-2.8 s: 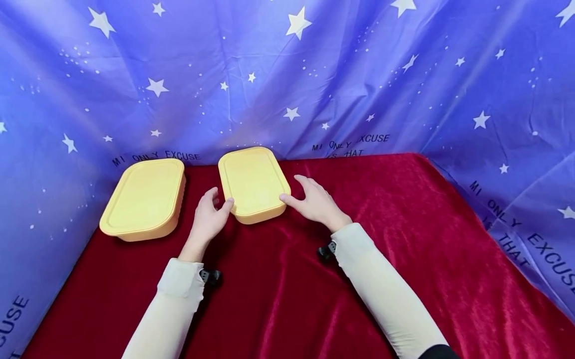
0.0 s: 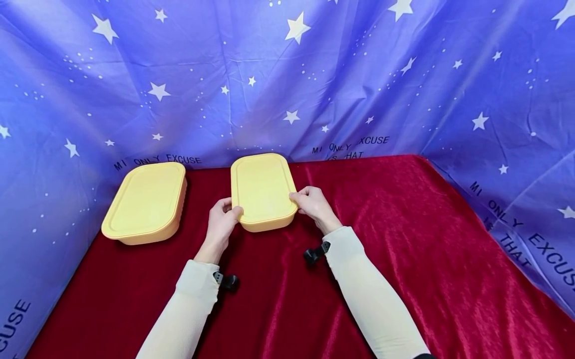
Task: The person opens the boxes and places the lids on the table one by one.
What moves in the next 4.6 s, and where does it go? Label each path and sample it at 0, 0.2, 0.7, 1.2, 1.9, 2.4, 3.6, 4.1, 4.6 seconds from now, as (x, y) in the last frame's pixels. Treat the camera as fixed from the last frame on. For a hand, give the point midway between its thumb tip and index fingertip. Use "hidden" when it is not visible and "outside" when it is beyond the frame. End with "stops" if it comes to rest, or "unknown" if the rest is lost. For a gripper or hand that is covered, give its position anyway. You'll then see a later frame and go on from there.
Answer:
right hand: (300, 198) (301, 199) (301, 198) (301, 197) (302, 197) (301, 197) (302, 197) (284, 195) (262, 220)

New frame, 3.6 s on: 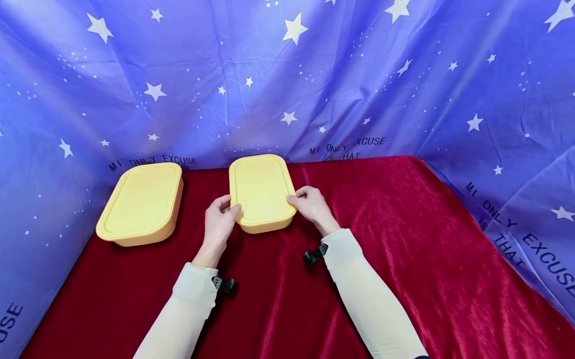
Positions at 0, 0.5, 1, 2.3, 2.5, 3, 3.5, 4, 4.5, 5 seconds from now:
right hand: (299, 198) (282, 196) (259, 221) (259, 225) (258, 225) (258, 224) (257, 223) (259, 223) stops

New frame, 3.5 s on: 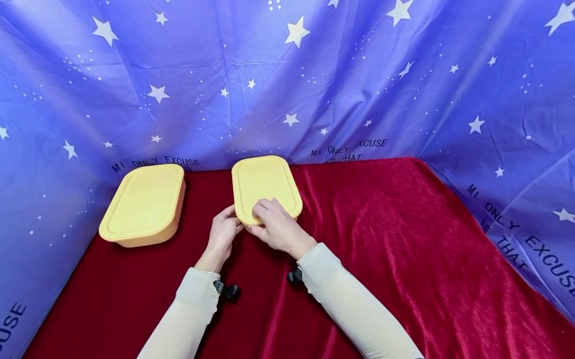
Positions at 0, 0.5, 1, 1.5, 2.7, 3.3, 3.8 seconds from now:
yellow plastic lid: (266, 189) (266, 190) (266, 189) (267, 188) (269, 183) (272, 176) (275, 173)
right hand: (259, 224) (261, 224) (260, 222) (262, 220) (263, 208) (269, 197) (273, 194)

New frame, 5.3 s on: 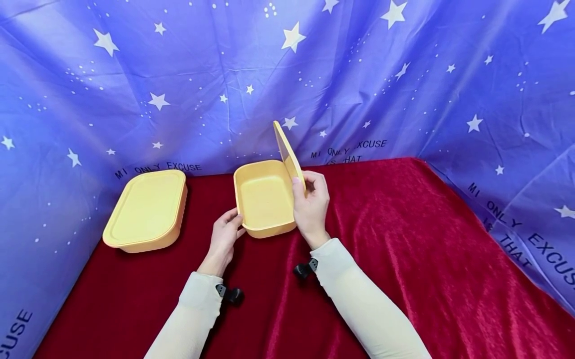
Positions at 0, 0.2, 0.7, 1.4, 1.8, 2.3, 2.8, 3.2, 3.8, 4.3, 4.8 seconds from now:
yellow plastic box: (266, 199) (266, 199) (268, 199) (267, 199) (267, 199) (269, 199) (271, 199) (272, 199) (276, 200) stops
yellow plastic lid: (289, 160) (293, 162) (301, 164) (311, 164) (320, 164) (330, 167) (341, 171) (348, 172) (354, 175) stops
left hand: (249, 212) (249, 212) (249, 212) (251, 212) (251, 212) (251, 212) (254, 213) (255, 213) (258, 213) stops
right hand: (304, 178) (310, 177) (324, 172) (342, 173) (351, 173) (367, 176) (381, 179) (389, 181) (397, 184) stops

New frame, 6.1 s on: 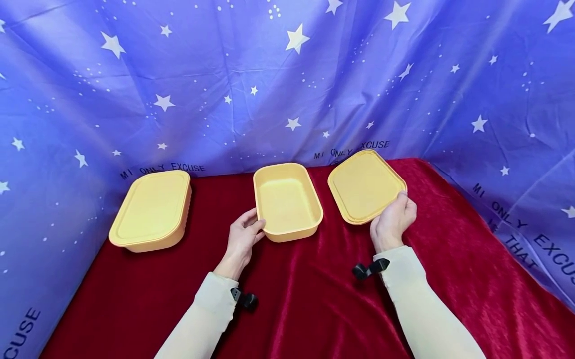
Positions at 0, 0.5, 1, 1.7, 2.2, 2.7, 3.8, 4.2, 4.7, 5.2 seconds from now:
yellow plastic lid: (367, 186) (364, 187) (365, 189) (364, 192) (364, 195) (363, 197) stops
right hand: (409, 192) (407, 196) (406, 196) (403, 207) (403, 214) (404, 219) (403, 227) (404, 229) (406, 229) (409, 223)

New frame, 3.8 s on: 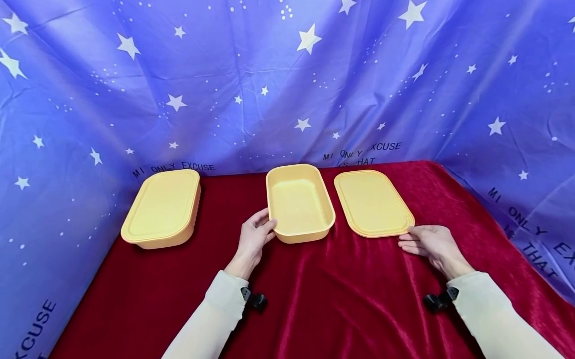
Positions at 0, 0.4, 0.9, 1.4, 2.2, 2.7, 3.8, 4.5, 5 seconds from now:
left hand: (281, 214) (281, 215) (281, 215) (281, 215) (278, 214) (268, 212) (217, 218) (185, 220) (149, 221)
right hand: (415, 230) (415, 233) (417, 232) (420, 227) (389, 216) (361, 210) (283, 214) (248, 220) (225, 226)

